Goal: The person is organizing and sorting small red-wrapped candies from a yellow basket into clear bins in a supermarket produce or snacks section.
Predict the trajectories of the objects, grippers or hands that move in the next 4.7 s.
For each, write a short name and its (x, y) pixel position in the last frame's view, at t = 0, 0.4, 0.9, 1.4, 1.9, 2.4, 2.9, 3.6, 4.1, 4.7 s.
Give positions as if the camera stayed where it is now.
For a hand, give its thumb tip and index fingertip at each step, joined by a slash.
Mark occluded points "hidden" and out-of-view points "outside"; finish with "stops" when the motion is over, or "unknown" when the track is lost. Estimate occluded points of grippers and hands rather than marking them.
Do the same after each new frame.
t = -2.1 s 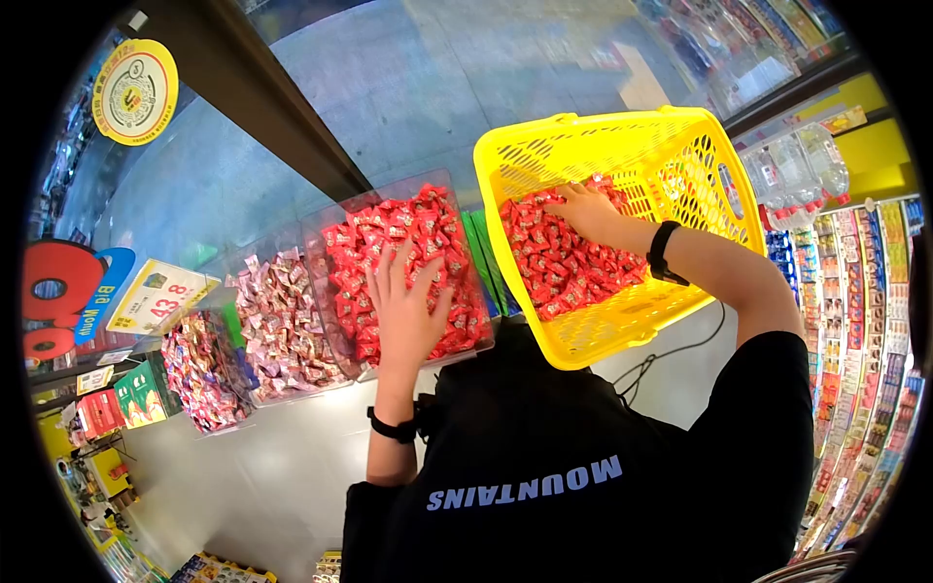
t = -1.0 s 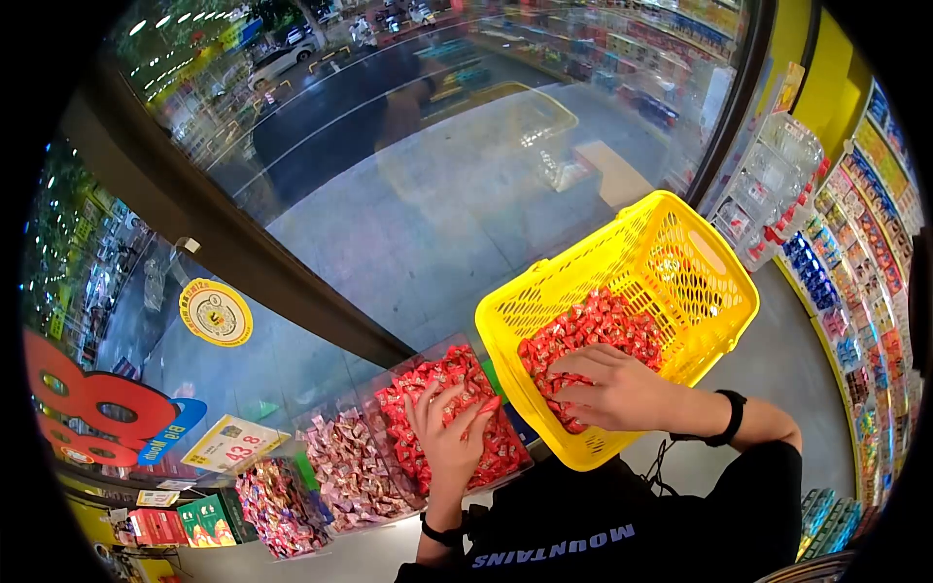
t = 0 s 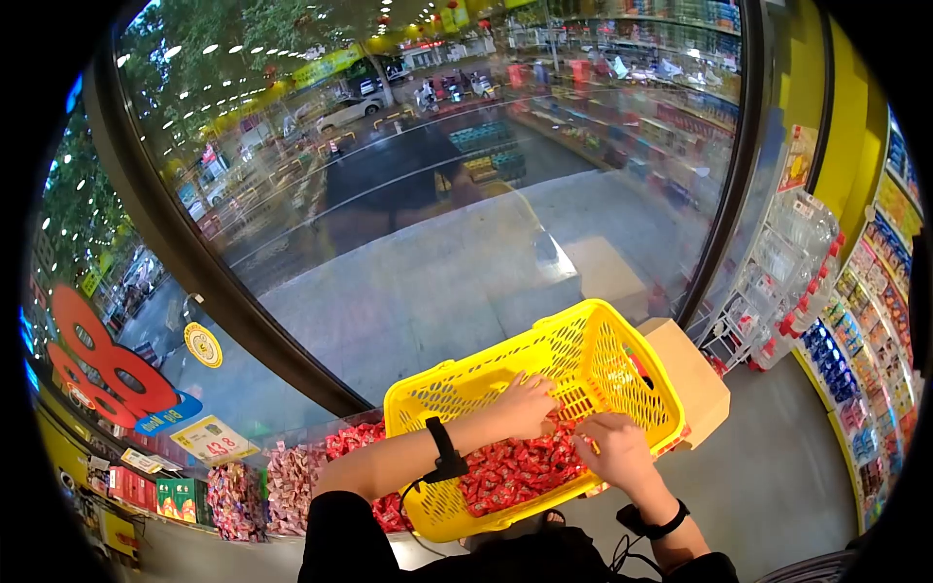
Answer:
red-wrapped candy: hidden hidden hidden (545, 425) (497, 413) (471, 428) (367, 425) hidden hidden hidden
left hand: (550, 429)/(552, 412) (535, 463)/(541, 446) (540, 455)/(545, 442) (525, 470)/(537, 457) (501, 457)/(490, 435) (478, 477)/(459, 462) (373, 430)/(365, 420) (464, 401)/(467, 378) (529, 461)/(540, 443) (514, 421)/(514, 408)

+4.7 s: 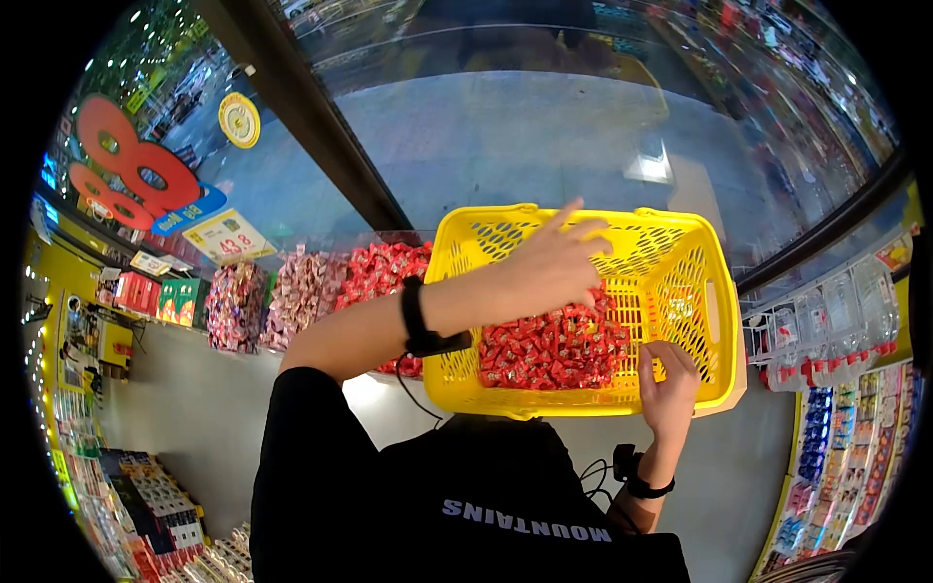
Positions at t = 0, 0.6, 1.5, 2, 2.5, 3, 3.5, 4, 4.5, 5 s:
left hand: (584, 305)/(588, 289) (411, 256)/(416, 240) (452, 345)/(456, 307) (477, 363)/(481, 322) (485, 370)/(480, 335) (462, 334)/(457, 332) (450, 339)/(448, 335) (450, 342)/(458, 311) (414, 342)/(402, 330) (527, 345)/(544, 314)
right hand: (644, 355)/(649, 351) (652, 347)/(656, 343) (655, 357)/(659, 349) (666, 353)/(670, 346) (664, 350)/(668, 345) (665, 349)/(668, 344) (667, 348)/(672, 345) (667, 352)/(672, 346) (591, 358)/(596, 347) (592, 361)/(600, 356)

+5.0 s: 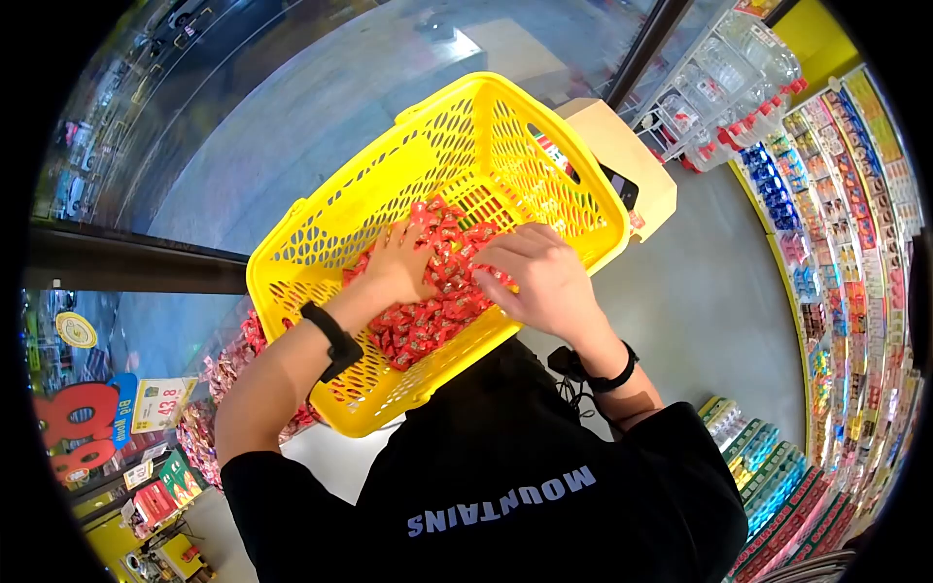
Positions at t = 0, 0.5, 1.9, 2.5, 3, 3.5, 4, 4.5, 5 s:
red-wrapped candy: hidden hidden hidden hidden hidden hidden hidden (268, 396) (299, 392)
left hand: (430, 293)/(426, 253) (425, 296)/(421, 284) (310, 377)/(289, 360) (310, 383)/(287, 364) (288, 399)/(262, 382) (286, 376)/(279, 375) (280, 384)/(264, 375) (290, 394)/(273, 388) (306, 386)/(296, 385)
right hand: (482, 277)/(487, 266) (484, 278)/(490, 267) (376, 318)/(365, 293) (425, 283)/(421, 273) (279, 392)/(270, 379) (376, 299)/(367, 275) (372, 309)/(373, 292) (280, 401)/(265, 389) (385, 309)/(379, 287)

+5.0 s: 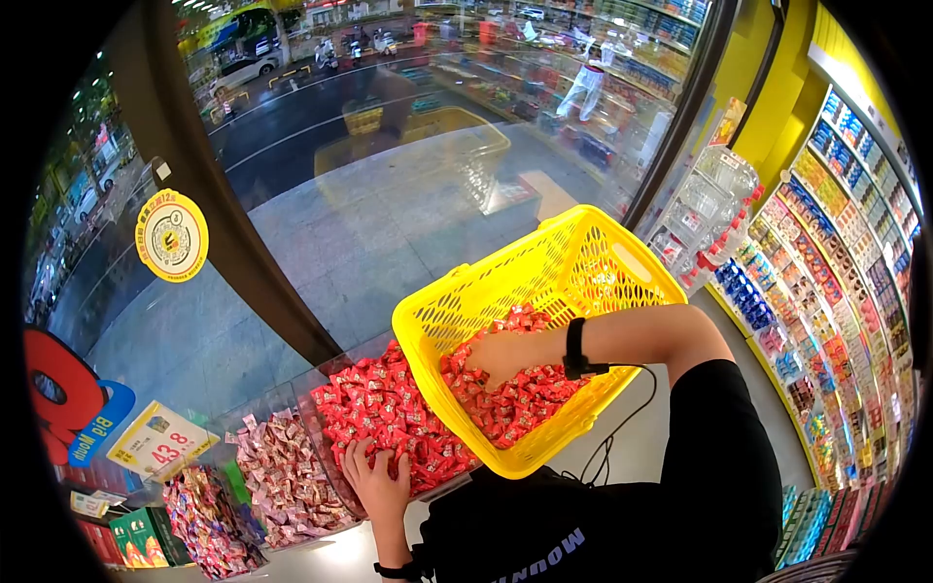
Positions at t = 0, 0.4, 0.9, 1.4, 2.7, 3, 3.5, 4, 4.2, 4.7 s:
red-wrapped candy: hidden hidden (463, 370) (461, 447) hidden hidden hidden hidden hidden hidden
left hand: (401, 459)/(389, 456) (400, 453)/(387, 448) (400, 454)/(387, 448) (467, 458)/(448, 442) (403, 461)/(385, 451) (437, 458)/(409, 436) (392, 462)/(380, 455) (396, 456)/(381, 447) (396, 455)/(380, 447) (413, 457)/(393, 436)
right hand: (491, 389)/(481, 372) (492, 404)/(486, 391) (490, 387)/(489, 374) (473, 457)/(464, 439) (480, 390)/(483, 380) (445, 441)/(441, 429) (467, 382)/(452, 369) (481, 402)/(449, 378) (481, 394)/(474, 386) (474, 403)/(466, 396)

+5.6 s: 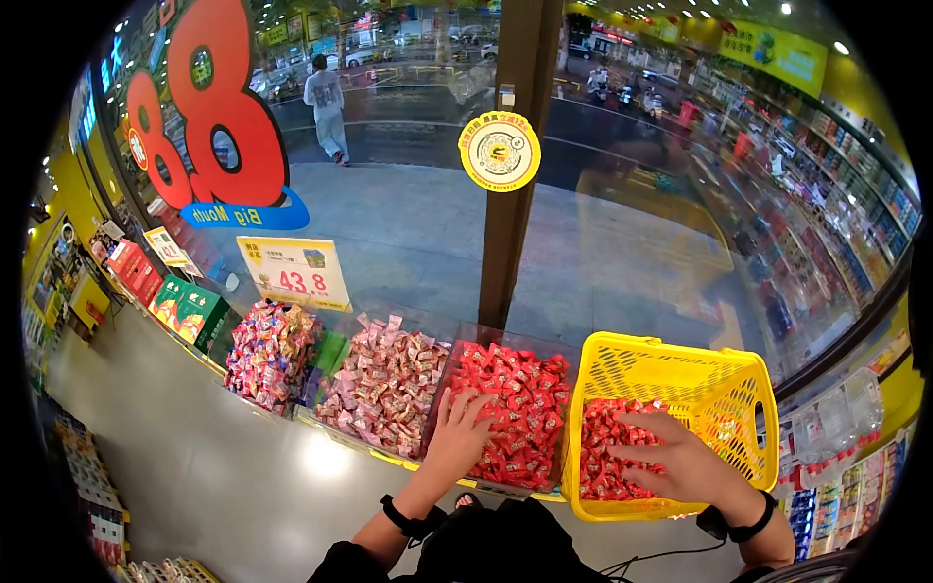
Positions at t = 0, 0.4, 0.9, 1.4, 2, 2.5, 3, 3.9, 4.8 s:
red-wrapped candy: hidden hidden hidden (639, 427) (651, 383) (567, 381) hidden hidden hidden
left hand: (492, 436)/(488, 417) (591, 420)/(610, 386) (709, 434)/(712, 420) (617, 473)/(623, 456) (648, 394)/(653, 376) (568, 392)/(562, 362) (682, 446)/(692, 419) (688, 451)/(686, 439) (642, 439)/(636, 425)
right hand: (626, 481)/(612, 455) (698, 478)/(703, 455) (735, 466)/(739, 453) (740, 464)/(741, 456) (732, 460)/(734, 452) (728, 461)/(731, 453) (734, 463)/(737, 456) (729, 464)/(730, 457) (677, 440)/(687, 429)

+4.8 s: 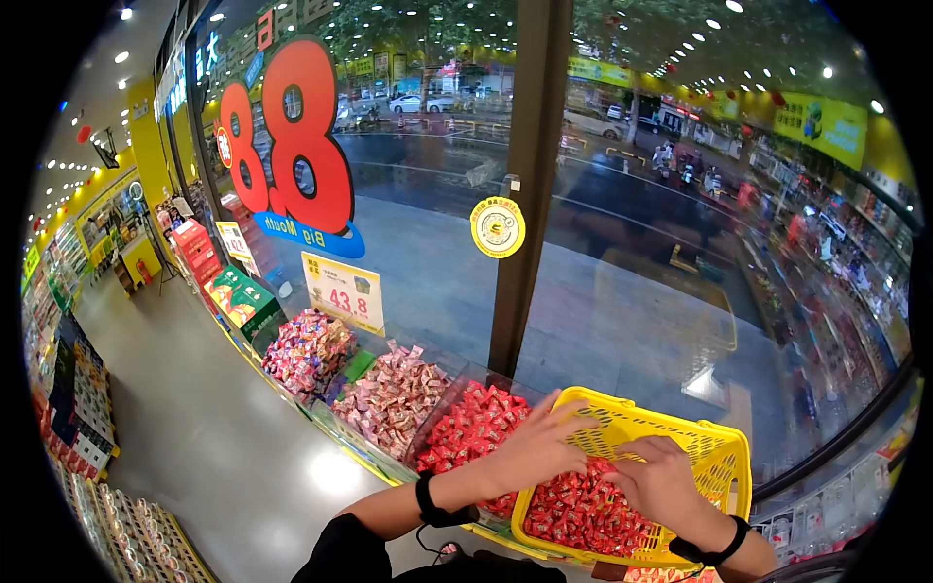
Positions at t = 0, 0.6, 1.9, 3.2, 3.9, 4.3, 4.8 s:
left hand: (578, 473)/(576, 460) (459, 438)/(457, 435) (492, 470)/(489, 441) (480, 467)/(470, 462) (512, 472)/(514, 453) (544, 519)/(557, 504) (487, 469)/(483, 458)
right hand: (606, 479)/(620, 472) (496, 431)/(506, 426) (593, 501)/(596, 489) (578, 508)/(578, 482) (578, 487)/(579, 485) (566, 522)/(565, 515) (613, 527)/(608, 512)

